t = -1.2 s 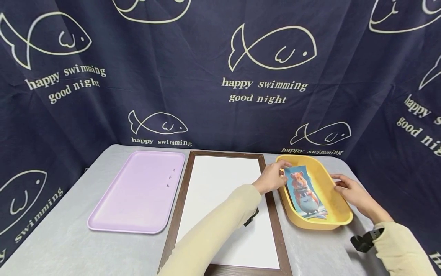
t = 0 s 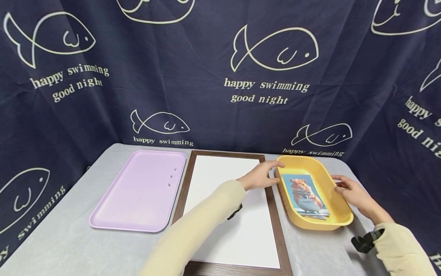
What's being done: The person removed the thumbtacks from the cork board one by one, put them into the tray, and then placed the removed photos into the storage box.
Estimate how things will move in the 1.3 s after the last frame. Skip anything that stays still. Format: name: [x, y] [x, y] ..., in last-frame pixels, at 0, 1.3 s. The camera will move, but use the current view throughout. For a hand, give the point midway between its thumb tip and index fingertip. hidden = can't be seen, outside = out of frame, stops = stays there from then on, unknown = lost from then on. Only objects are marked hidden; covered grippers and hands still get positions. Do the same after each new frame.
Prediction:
left hand: [286, 173] [239, 182]

